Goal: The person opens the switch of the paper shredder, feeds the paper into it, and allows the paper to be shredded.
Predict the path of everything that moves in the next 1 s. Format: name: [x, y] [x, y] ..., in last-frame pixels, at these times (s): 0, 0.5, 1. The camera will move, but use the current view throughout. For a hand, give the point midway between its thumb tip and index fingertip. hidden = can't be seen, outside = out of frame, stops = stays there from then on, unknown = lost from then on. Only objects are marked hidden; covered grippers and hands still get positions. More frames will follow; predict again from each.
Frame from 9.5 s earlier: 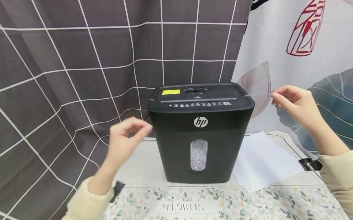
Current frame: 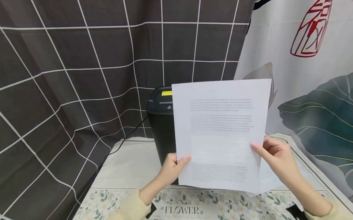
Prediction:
printed white paper sheet: [220, 136] [210, 118] hidden
left hand: [196, 157] [175, 134] unknown
right hand: [254, 145] [247, 128] unknown

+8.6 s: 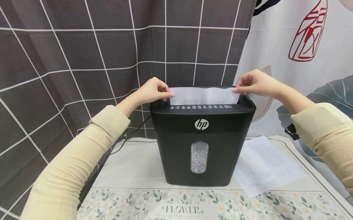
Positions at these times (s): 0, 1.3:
right hand: [240, 92] [248, 95]

